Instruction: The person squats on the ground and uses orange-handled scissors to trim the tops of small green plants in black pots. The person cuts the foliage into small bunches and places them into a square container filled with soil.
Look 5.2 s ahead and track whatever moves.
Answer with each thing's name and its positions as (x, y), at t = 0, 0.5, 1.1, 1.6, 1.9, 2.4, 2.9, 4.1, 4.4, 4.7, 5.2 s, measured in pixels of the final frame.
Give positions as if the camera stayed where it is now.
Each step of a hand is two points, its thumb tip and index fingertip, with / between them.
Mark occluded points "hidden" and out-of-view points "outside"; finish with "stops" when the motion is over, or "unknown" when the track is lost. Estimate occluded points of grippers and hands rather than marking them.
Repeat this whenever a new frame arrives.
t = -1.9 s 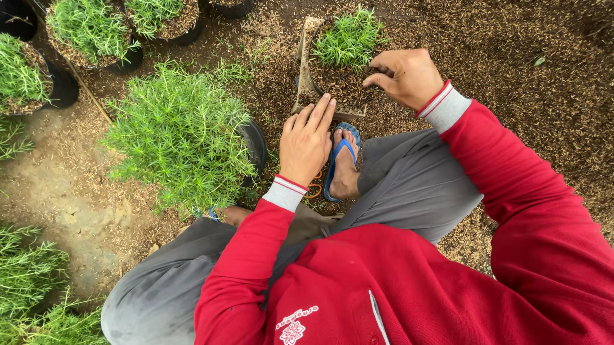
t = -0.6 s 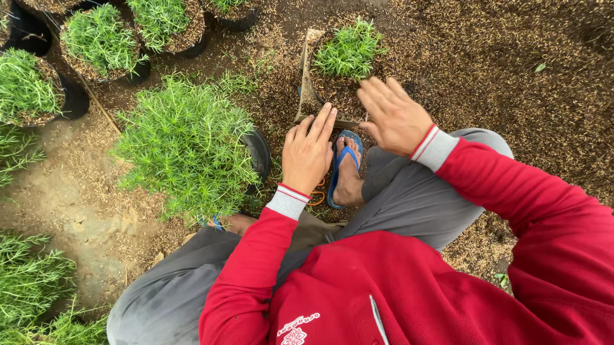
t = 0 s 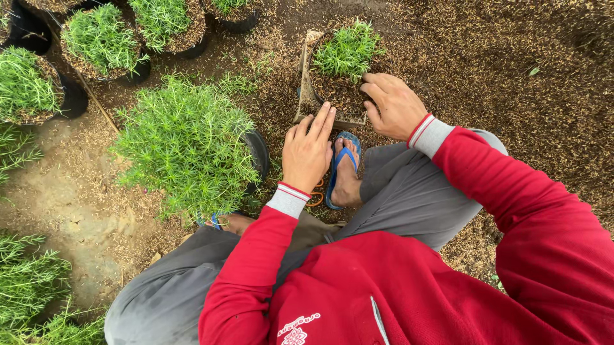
small black pot of planted cuttings: (346, 73) (345, 72) (346, 71) (342, 70) (343, 68) (346, 71) (346, 68) (296, 74) stops
orange-handled scissors: (315, 195) (315, 195) (315, 195) (315, 195) (315, 195) (315, 195) (315, 195) (315, 195) (315, 195) (315, 195) (265, 199)
left hand: (327, 143)/(332, 107) (325, 140)/(333, 107) (329, 142)/(332, 108) (330, 141)/(332, 106) (331, 142)/(331, 105) (334, 142)/(334, 107) (332, 140)/(336, 106) (307, 195)/(299, 175) (219, 212)/(214, 209) (189, 202)/(165, 204) (207, 205)/(143, 209)
right hand: (366, 103)/(363, 85) (363, 96)/(370, 90) (357, 98)/(357, 90) (343, 99)/(344, 91) (337, 98)/(341, 93) (359, 94)/(369, 92) (358, 89)/(368, 91) (308, 144)/(296, 137) (304, 171)/(294, 164) (305, 180)/(297, 166) (313, 173)/(300, 158)

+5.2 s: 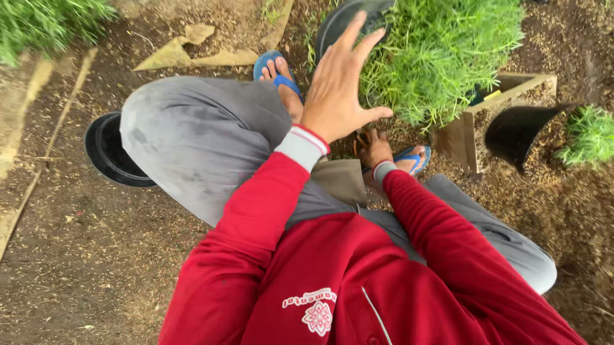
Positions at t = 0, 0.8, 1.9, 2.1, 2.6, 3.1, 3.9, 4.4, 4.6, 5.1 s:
large bushy plant in black pot: (422, 53) (422, 53) (420, 38) (416, 25) (433, 17) (436, 37) (441, 39) stops
orange-handled scissors: (362, 142) (387, 157) (480, 127) (482, 104) (580, 22) (522, 136) (426, 193) (406, 181) (403, 170) (417, 173)
left hand: (382, 107)/(364, 34) (367, 90)/(362, 83) outside outside (356, 71)/(369, 64) (339, 59)/(365, 41) (365, 58)/(365, 49) (340, 75)/(367, 52) (353, 86)/(363, 70) (363, 64)/(394, 52)
right hand: (363, 151)/(371, 131) (397, 163)/(391, 159) (475, 125)/(446, 127) (499, 90)/(484, 83) (591, 11)/(569, 20) (549, 132)/(517, 120) (443, 183)/(426, 182) (439, 177)/(423, 176) (441, 173)/(423, 169) (446, 180)/(431, 178)

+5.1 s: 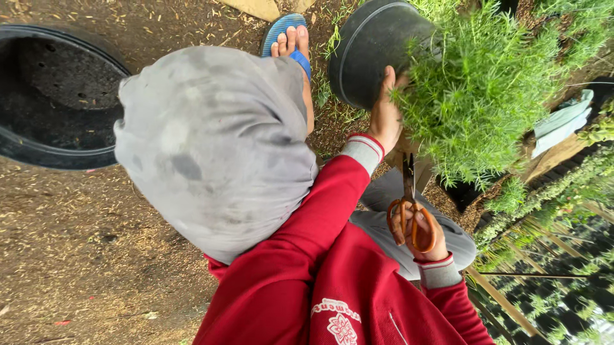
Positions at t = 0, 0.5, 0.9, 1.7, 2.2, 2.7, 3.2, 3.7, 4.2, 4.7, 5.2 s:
orange-handled scissors: (409, 203) (413, 200) (430, 201) (446, 195) (483, 173) (476, 224) (439, 223) (433, 197) (437, 210) (413, 219) (384, 186)
bunch of green cuttings: hidden hidden hidden hidden hidden hidden hidden hidden (441, 138) (417, 116) (430, 142)
left hand: (386, 74)/(403, 74) (402, 68)/(411, 62) (403, 85)/(423, 54) (434, 114)/(417, 61) (455, 146)/(446, 63) (406, 143)/(398, 126) (441, 148)/(436, 130) (430, 125)/(430, 126) (433, 124)/(436, 127) (406, 89)/(427, 76) (428, 127)/(450, 115)
right hand: (422, 212)/(402, 205) (424, 210)/(403, 203) (444, 217)/(420, 203) (461, 213)/(432, 186) (495, 187)/(472, 180) (492, 246)/(461, 221) (453, 237)/(426, 221) (447, 202)/(420, 198) (447, 214)/(426, 209) (419, 226)/(404, 223) (379, 191)/(397, 179)

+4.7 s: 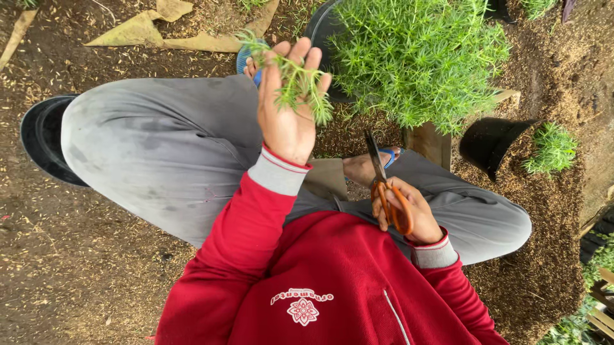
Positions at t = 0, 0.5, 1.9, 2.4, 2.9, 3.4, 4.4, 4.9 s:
orange-handled scissors: (383, 184) (358, 159) (385, 170) (402, 171) (396, 169) (390, 108) (411, 108) (409, 112)
bunch of green cuttings: (293, 80) (320, 100) (302, 118) (355, 88) (353, 58) (346, 56) (339, 53) (338, 59)
left hand: (264, 61)/(282, 43) (305, 87)/(331, 69) (334, 115)/(338, 119) (375, 85)/(373, 88) (369, 56)/(372, 50) (360, 56)/(364, 45) (359, 60)/(361, 47) (358, 59)/(344, 47)
right hand: (388, 189)/(377, 191) (353, 166)/(370, 150) (365, 166)/(386, 153) (388, 175)/(394, 162) (382, 172)/(387, 161) (382, 114)/(382, 106) (413, 108)/(401, 106) (410, 112)/(399, 110)

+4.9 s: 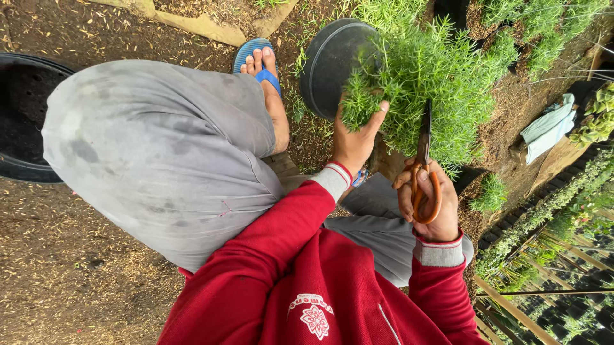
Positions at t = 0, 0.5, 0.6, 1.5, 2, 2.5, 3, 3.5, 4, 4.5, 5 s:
orange-handled scissors: (422, 168) (420, 170) (419, 171) (407, 153) (407, 156) (391, 168) (392, 150) (390, 159) (382, 152) (393, 181) (405, 228)
bunch of green cuttings: (362, 100) (353, 100) (352, 96) (358, 94) (360, 92) (368, 84) (367, 90) (337, 70) (319, 67) (350, 79) (319, 59)
left hand: (385, 107)/(367, 89) (371, 102)/(362, 88) (372, 98)/(367, 81) (374, 98)/(365, 90) (388, 97)/(379, 84) (392, 87)/(362, 73) (387, 93)/(382, 84) (344, 70)/(348, 64) (333, 62)/(332, 62) (359, 74)/(364, 72) (344, 60)/(346, 54)
right hand: (424, 169)/(411, 163) (423, 172)/(407, 165) (422, 173)/(407, 166) (416, 151)/(392, 150) (415, 157)/(395, 157) (397, 169)/(377, 169) (396, 150)/(379, 146) (397, 160)/(376, 157) (381, 155)/(371, 149) (397, 189)/(379, 179) (406, 244)/(388, 218)

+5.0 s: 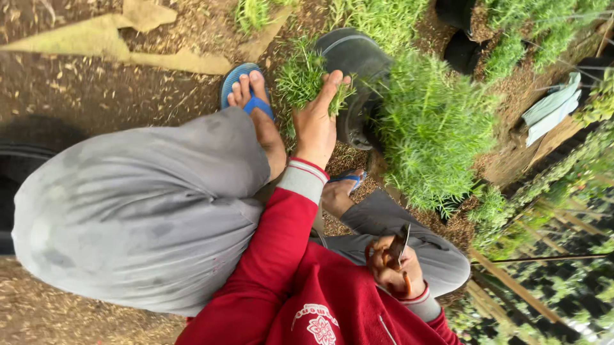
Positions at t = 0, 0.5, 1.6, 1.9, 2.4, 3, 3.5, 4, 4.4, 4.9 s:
large bushy plant in black pot: (403, 110) (389, 105) (387, 96) (385, 100) stops
orange-handled scissors: (395, 254) (425, 186) (456, 190) (470, 208) (430, 240) (398, 181) (386, 192) (372, 168) (375, 159) (375, 167)
bunch of green cuttings: (309, 80) (331, 94) (351, 98) (349, 95) (346, 96) (357, 91) (364, 86) (356, 82) (357, 87) (350, 79)
left hand: (334, 82)/(337, 74) (341, 103)/(346, 103) (355, 106)/(364, 108) (350, 105)/(356, 103) (349, 110)/(355, 111) (357, 109)/(367, 109) (387, 113)/(368, 74) (370, 101)/(370, 88) (371, 107)/(371, 94) (358, 98)/(364, 91)
right hand: (395, 272)/(378, 243) (438, 172)/(429, 163) (463, 183)/(452, 180) (484, 202)/(468, 195) (431, 244)/(417, 238) (405, 190)/(379, 177) (395, 198)/(370, 185) (379, 166)/(354, 162) (387, 155)/(361, 159) (385, 160)/(358, 157)

